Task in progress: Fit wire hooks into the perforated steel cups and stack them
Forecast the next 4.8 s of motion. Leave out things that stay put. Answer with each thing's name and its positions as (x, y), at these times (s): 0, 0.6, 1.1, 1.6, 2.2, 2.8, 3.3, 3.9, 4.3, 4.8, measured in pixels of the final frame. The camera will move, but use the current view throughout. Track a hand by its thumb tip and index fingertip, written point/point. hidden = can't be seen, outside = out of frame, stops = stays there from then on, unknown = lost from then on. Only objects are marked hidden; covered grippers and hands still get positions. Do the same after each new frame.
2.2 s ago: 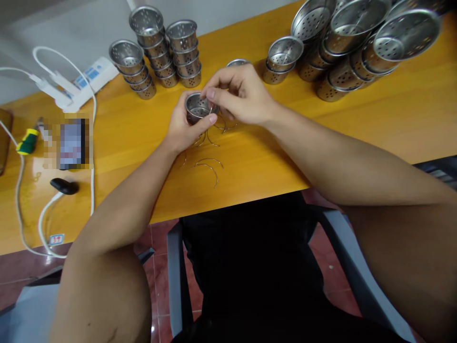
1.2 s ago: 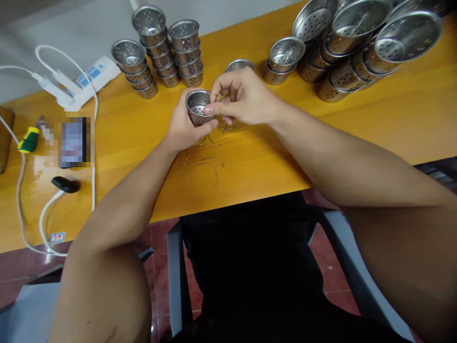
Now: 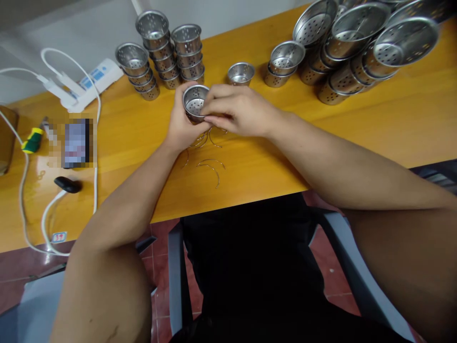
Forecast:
perforated steel cup: (197, 103) (291, 28) (286, 42) (292, 43) stops
perforated steel cup: (241, 74) (241, 74) (241, 74) (239, 78) (187, 95) (183, 95) (187, 95) (188, 101) (193, 100) (200, 105)
curved wire hook: hidden hidden hidden hidden hidden (203, 132) (210, 118) (226, 80) (222, 73) (214, 90)
left hand: (211, 124)/(194, 85) (209, 115)/(195, 85) (212, 114)/(201, 90) (209, 119)/(195, 87) (201, 110)/(180, 80) (200, 104)/(175, 80) (207, 105)/(180, 75) (212, 114)/(189, 86) (213, 111)/(192, 81) (220, 115)/(198, 87)
right hand: (200, 125)/(202, 121) (285, 45)/(284, 37) (281, 57)/(277, 49) (241, 90)/(238, 90) (213, 110)/(205, 104) (207, 128)/(205, 133) (211, 120)/(214, 118) (214, 89)/(226, 85) (214, 76)/(220, 85) (203, 94)/(203, 94)

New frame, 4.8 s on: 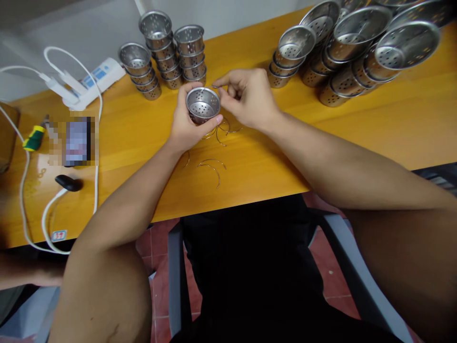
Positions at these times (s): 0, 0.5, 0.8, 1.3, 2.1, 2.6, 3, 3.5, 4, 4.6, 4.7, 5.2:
perforated steel cup: (204, 105) (204, 106) (202, 107) (203, 110) (199, 106) (200, 105) (210, 104) (250, 90) (267, 89) (293, 88) stops
curved wire hook: (216, 91) (213, 96) (210, 102) (211, 106) hidden hidden hidden hidden hidden hidden hidden hidden
left hand: (221, 115)/(201, 87) (224, 122)/(202, 94) (219, 121)/(204, 97) (220, 127)/(208, 97) (216, 120)/(201, 91) (212, 128)/(199, 87) (220, 129)/(201, 86) (213, 120)/(202, 88) (216, 124)/(210, 98) (208, 119)/(203, 97) (207, 118)/(201, 97) (208, 111)/(191, 86)
right hand: (206, 94)/(205, 94) (201, 98)/(199, 93) (200, 98)/(205, 104) (202, 107)/(217, 106) (200, 111)/(209, 99) (200, 127)/(201, 112) (208, 123)/(198, 94) (228, 108)/(231, 89) (225, 107)/(241, 100) (224, 100)/(237, 94) (220, 97)/(228, 85) (188, 63)/(201, 8)

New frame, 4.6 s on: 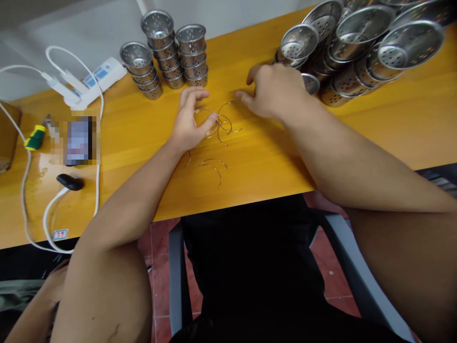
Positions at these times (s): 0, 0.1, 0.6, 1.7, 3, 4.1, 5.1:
perforated steel cup: (191, 39) (191, 39) (191, 39) (203, 87) (234, 80) stops
perforated steel cup: (193, 59) (193, 59) hidden (196, 104) (185, 96) (187, 97) (185, 93)
curved wire hook: hidden hidden hidden hidden hidden (206, 128) (210, 107)
left hand: (210, 119)/(205, 96) (208, 118)/(202, 96) (209, 111)/(192, 86) (212, 113)/(194, 80) (198, 102)/(185, 72) (198, 105)/(185, 78) (196, 109)/(174, 78)
right hand: (226, 99)/(239, 93) (222, 97)/(230, 84) (190, 62)/(203, 8) (188, 103)/(201, 79) (231, 123)/(228, 118) (211, 128)/(209, 131) (206, 112)/(213, 110)

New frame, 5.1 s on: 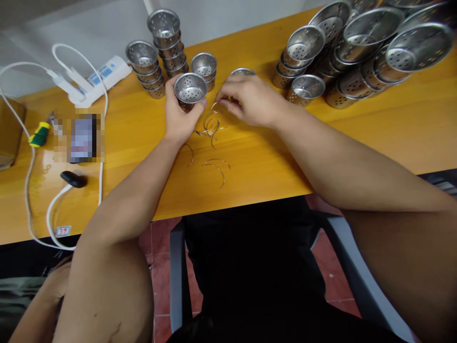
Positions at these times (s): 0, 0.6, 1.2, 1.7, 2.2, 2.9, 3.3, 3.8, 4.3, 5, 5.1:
perforated steel cup: (191, 91) (199, 98) (197, 95) (200, 100) (201, 99) (202, 98) (203, 103) (203, 99) (208, 105) stops
curved wire hook: (216, 106) (227, 82) (228, 81) (227, 76) (228, 76) (227, 78) (227, 78) (228, 75) (218, 92) stops
left hand: (201, 108)/(180, 77) (217, 115)/(193, 80) (212, 110)/(192, 78) (217, 112)/(197, 87) unknown
right hand: (211, 111)/(218, 109) (216, 90)/(232, 91) (216, 86)/(230, 90) (217, 81)/(232, 87) (216, 82)/(232, 86) (216, 84)/(229, 88) (222, 85)/(230, 87) (217, 81)/(229, 84) (208, 99)/(222, 99) stops

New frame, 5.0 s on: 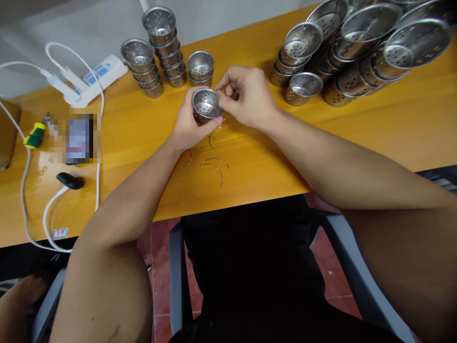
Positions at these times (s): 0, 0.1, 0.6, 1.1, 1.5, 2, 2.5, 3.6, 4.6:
perforated steel cup: (207, 106) (207, 106) (208, 108) (203, 106) (204, 105) (203, 104) (196, 98) hidden (306, 75)
curved wire hook: (216, 92) (217, 92) (215, 97) (210, 102) (210, 102) hidden hidden hidden hidden
left hand: (220, 121)/(207, 91) (221, 122)/(207, 91) (222, 127)/(209, 94) (214, 126)/(209, 95) (218, 122)/(208, 95) (217, 121)/(206, 92) (210, 107)/(196, 81) (215, 123)/(209, 88) (215, 122)/(212, 94)
right hand: (204, 101)/(219, 100) (205, 101)/(219, 101) (201, 100)/(214, 99) (201, 107)/(215, 100) (196, 110)/(215, 101) (195, 111)/(211, 97) (198, 112)/(203, 104) unknown

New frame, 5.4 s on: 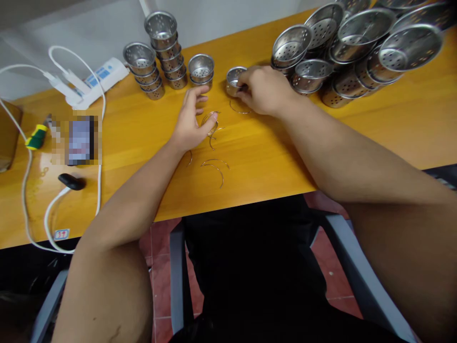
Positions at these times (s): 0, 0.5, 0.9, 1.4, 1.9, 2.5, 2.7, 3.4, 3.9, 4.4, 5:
perforated steel cup: (236, 81) (196, 94) (184, 91) (189, 95) (190, 95) (191, 93) (189, 92) (198, 94) (204, 98) (203, 100) (198, 97)
curved wire hook: hidden hidden hidden (216, 126) (215, 128) (214, 119) (225, 98) (230, 79) stops
left hand: (212, 118)/(206, 91) (209, 111)/(192, 83) (201, 99)/(181, 87) (202, 104)/(186, 88) (206, 103)/(187, 88) (205, 105)/(186, 83) (199, 119)/(178, 80) (213, 111)/(190, 79) (215, 115)/(197, 81) (214, 123)/(196, 84) (217, 109)/(195, 83)
right hand: (237, 97)/(236, 95) (208, 114)/(202, 102) (211, 147)/(196, 126) (220, 130)/(213, 128) (216, 127)/(218, 132) (215, 120)/(218, 118) (218, 107)/(226, 99) (219, 82)/(231, 81) (221, 86)/(232, 83) (217, 85)/(233, 82) (219, 82)/(229, 84)

